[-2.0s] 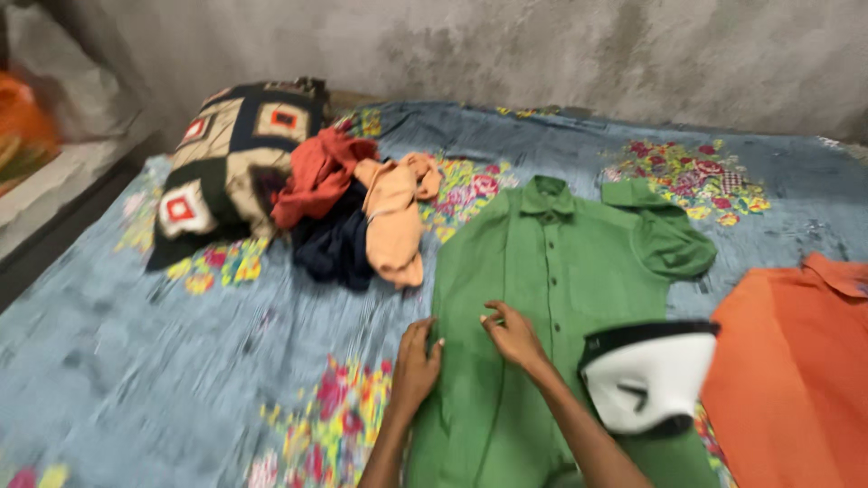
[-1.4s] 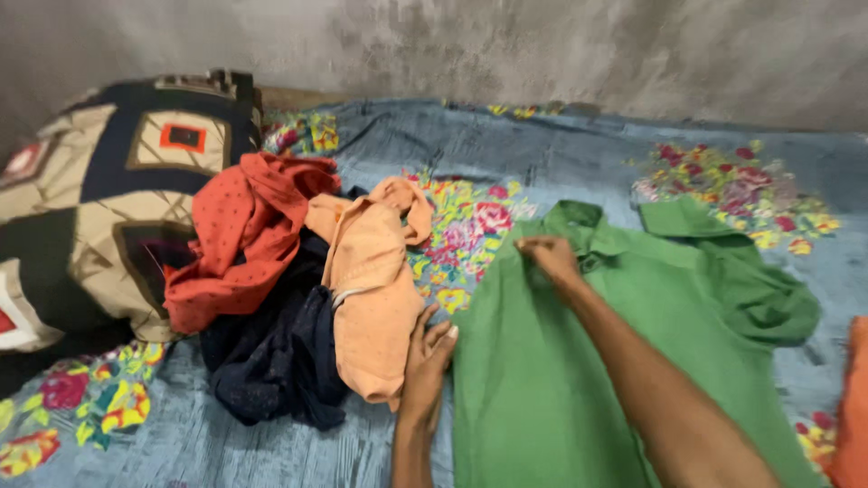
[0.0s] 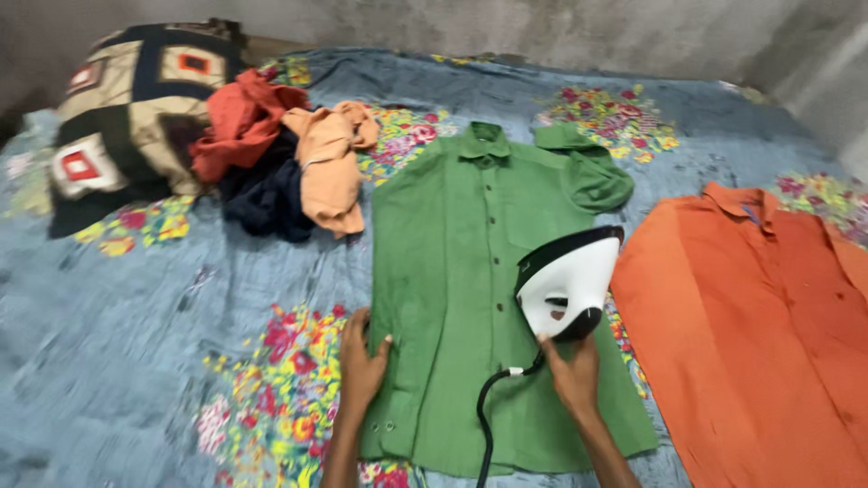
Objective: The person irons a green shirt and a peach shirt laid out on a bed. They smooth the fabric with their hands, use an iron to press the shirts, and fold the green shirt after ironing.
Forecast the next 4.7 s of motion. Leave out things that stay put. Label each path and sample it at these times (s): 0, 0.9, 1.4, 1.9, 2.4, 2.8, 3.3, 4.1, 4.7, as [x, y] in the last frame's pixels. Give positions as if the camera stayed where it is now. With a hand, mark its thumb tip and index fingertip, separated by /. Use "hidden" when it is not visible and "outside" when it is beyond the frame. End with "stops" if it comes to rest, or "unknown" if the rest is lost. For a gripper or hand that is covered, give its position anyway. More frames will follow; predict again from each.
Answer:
white and black iron: [566, 285] [413, 211] [418, 187] [425, 179] [430, 209] [414, 216] [443, 304] [443, 374] [440, 410]
left hand: [384, 342]/[364, 312] [383, 263]/[379, 243] [376, 261]/[369, 238] [373, 265]/[367, 235] [372, 257]/[367, 235] [378, 255]/[368, 235] [380, 287]/[371, 267] [361, 388]/[350, 370] [364, 396]/[348, 371]
right hand: [541, 338]/[564, 317] [426, 182]/[427, 204] [429, 158]/[432, 185] [438, 146]/[439, 173] [444, 180]/[451, 208] [430, 190]/[432, 210] [447, 267]/[454, 293] [431, 337]/[435, 351] [441, 376]/[446, 391]

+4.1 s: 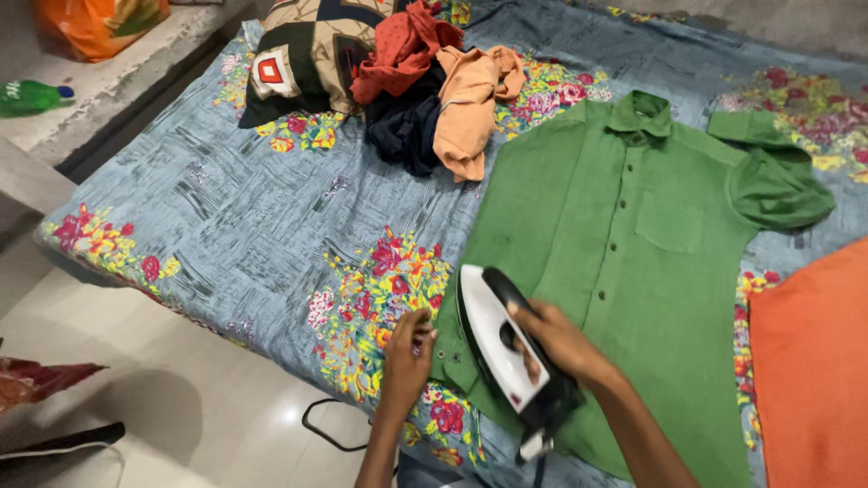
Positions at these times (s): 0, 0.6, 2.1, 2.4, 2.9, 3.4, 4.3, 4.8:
white and black iron: [513, 346] [496, 375] [536, 233] [562, 171] [558, 168] [535, 288] [505, 295] [501, 241]
left hand: [433, 331]/[428, 313] [433, 339]/[426, 313] [498, 253]/[497, 224] [506, 251]/[496, 225] [505, 252]/[494, 224] [474, 300]/[465, 268] [447, 328]/[444, 301] [446, 335]/[440, 295]
right hand: [511, 309]/[511, 324] [509, 348]/[510, 365] [553, 206]/[547, 224] [581, 145]/[574, 164] [575, 138]/[572, 162] [549, 255]/[543, 270] [524, 249]/[519, 266] [534, 225]/[525, 233]

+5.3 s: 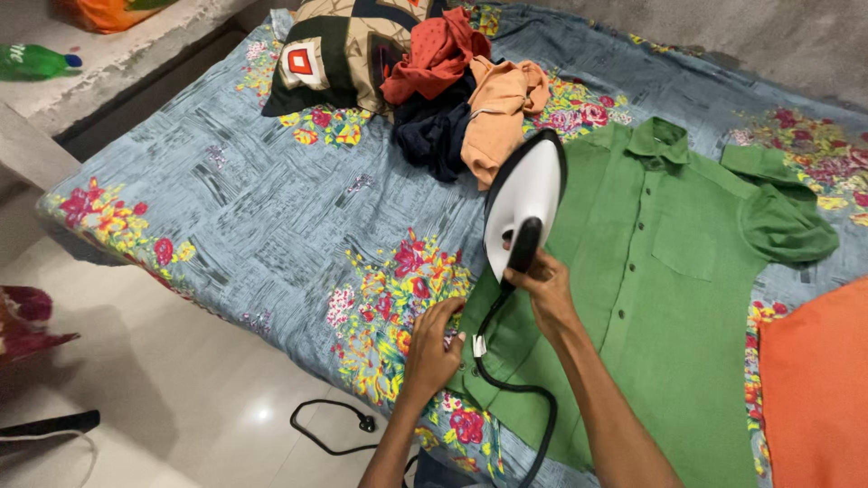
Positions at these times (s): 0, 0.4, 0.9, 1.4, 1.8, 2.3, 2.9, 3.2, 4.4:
white and black iron: [523, 206] [530, 229] [513, 234] stops
green button-up shirt: [624, 298] [624, 298] [624, 298] [624, 298] [578, 265] [626, 267] [586, 299] [581, 302] [570, 300]
left hand: [460, 337]/[460, 302] [461, 338]/[461, 302] [543, 351]/[554, 334] [665, 308]/[664, 282] [646, 313]/[641, 281] [660, 303]/[657, 275] [639, 353]/[632, 320] [640, 368]/[640, 345] [641, 457]/[635, 428]
right hand: [506, 275]/[512, 245] [500, 302]/[512, 266] [583, 325]/[595, 296] [735, 314]/[747, 296] [747, 200]/[751, 182] [776, 254]/[812, 223] [664, 407]/[668, 387] [703, 390]/[699, 380] [676, 485]/[696, 463]

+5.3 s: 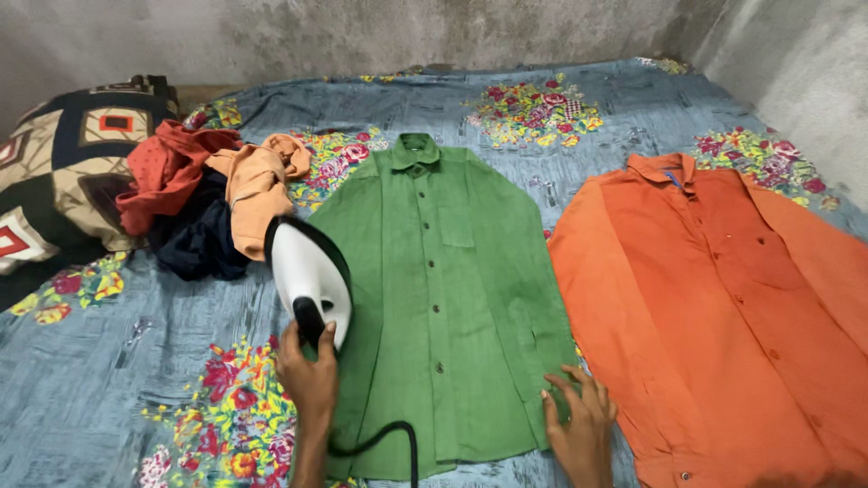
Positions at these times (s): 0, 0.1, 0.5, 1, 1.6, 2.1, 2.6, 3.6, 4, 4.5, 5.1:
white and black iron: [309, 285] [333, 293] [527, 348] [529, 298] [503, 200] [522, 242] [492, 161] [525, 291] [550, 348] [530, 296] [519, 292]
left hand: [331, 322]/[304, 319] [344, 315]/[330, 324] [517, 330]/[524, 332] [466, 225]/[461, 218] [464, 166]/[456, 155] [468, 249]/[468, 230] [470, 247]/[470, 226] [478, 352]/[477, 324] [478, 352]/[475, 328] stops
right hand: [545, 396]/[548, 375] [542, 395]/[545, 373] [539, 399]/[548, 350] [549, 283]/[563, 264] [529, 203]/[525, 195] [562, 248]/[546, 242] [522, 148]/[513, 147] [572, 285]/[552, 284] [606, 356]/[584, 345] [572, 289]/[560, 286] [560, 286]/[549, 280]

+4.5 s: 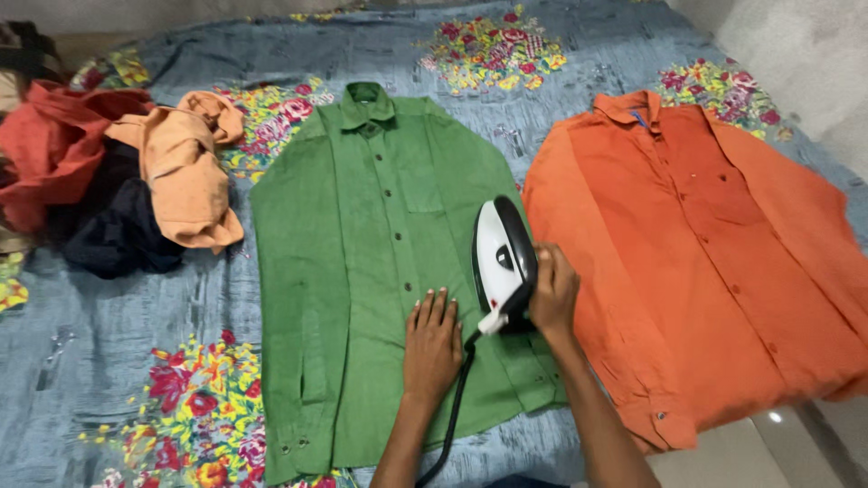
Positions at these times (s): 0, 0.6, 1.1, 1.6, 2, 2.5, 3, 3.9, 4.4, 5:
white and black iron: [505, 262] [494, 259] [478, 227] [511, 264] [500, 195] [474, 262] [464, 307] [475, 226] [451, 124] [486, 220]
left hand: [458, 324]/[452, 301] [456, 324]/[451, 302] [460, 325]/[453, 303] [460, 327]/[454, 306] [457, 324]/[451, 303] [438, 317]/[436, 297] [402, 331]/[398, 306] [417, 278]/[402, 256] [417, 274]/[397, 255] [418, 269]/[398, 251]
right hand: [548, 251]/[535, 248] [535, 248]/[523, 242] [519, 219]/[510, 215] [563, 260]/[552, 248] [538, 185]/[532, 183] [519, 261]/[507, 256] [515, 302]/[501, 295] [521, 224]/[510, 222] [485, 113]/[480, 113] [526, 214]/[521, 213]

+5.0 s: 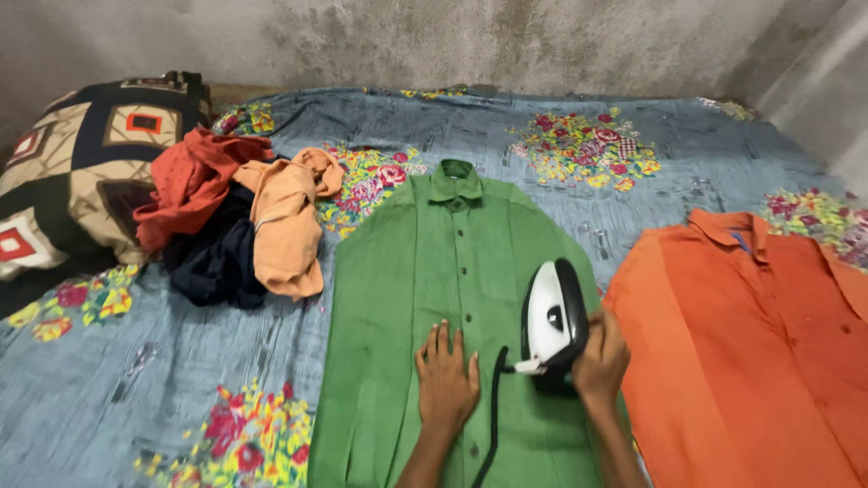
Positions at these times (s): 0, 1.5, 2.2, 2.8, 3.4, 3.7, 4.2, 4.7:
white and black iron: [555, 323] [140, 395] [180, 427] [156, 446] hidden hidden hidden hidden
green button-up shirt: [469, 346] [469, 346] [469, 346] [469, 346] [469, 346] [476, 325] [475, 320] [508, 326]
left hand: [472, 356]/[455, 332] [227, 440]/[180, 438] outside [404, 373]/[390, 347] [393, 228]/[372, 209] [395, 221]/[374, 198] [413, 217]/[404, 204] [489, 207]/[497, 195]
right hand: [599, 324]/[591, 321] outside/[349, 486] outside [560, 376]/[562, 353] [560, 242]/[576, 224] [543, 225]/[554, 227] [535, 222]/[538, 212] [604, 230]/[593, 219]

